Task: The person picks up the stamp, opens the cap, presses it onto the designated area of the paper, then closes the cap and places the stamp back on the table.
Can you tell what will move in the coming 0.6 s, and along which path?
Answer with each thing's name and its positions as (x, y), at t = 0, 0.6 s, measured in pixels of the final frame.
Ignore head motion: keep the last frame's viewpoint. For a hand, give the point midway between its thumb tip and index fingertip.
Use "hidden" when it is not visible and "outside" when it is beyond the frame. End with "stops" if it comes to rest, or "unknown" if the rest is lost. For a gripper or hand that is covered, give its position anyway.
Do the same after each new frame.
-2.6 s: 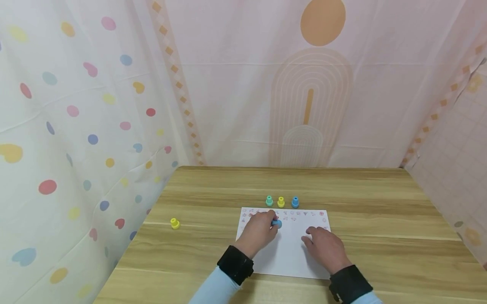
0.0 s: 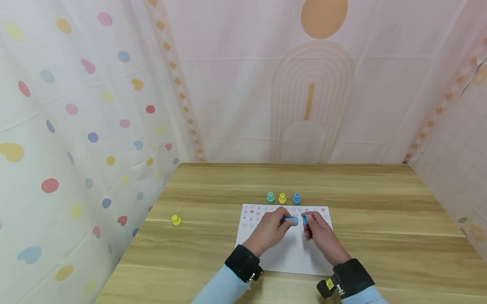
blue toy stamp: (291, 220) (281, 215)
left hand: (281, 221) (272, 216)

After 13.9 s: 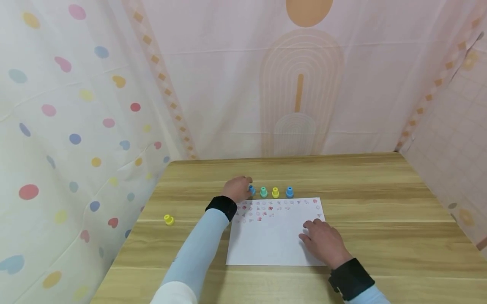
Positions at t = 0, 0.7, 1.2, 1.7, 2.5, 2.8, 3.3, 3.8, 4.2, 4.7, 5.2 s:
yellow toy stamp: (169, 220) (169, 220) (169, 220) hidden hidden hidden (172, 220) (181, 217) (196, 213) (214, 207) (231, 207)
left hand: (240, 187) (227, 191) (215, 194) (195, 198) (164, 212) (160, 215) (159, 218) (168, 215) (185, 209) (204, 208) (221, 208)

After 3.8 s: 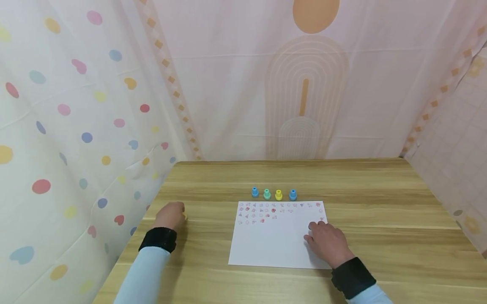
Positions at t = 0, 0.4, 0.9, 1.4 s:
yellow toy stamp: (186, 216) (200, 212) (218, 207) (234, 208)
left hand: (173, 214) (189, 209) (208, 208) (224, 208)

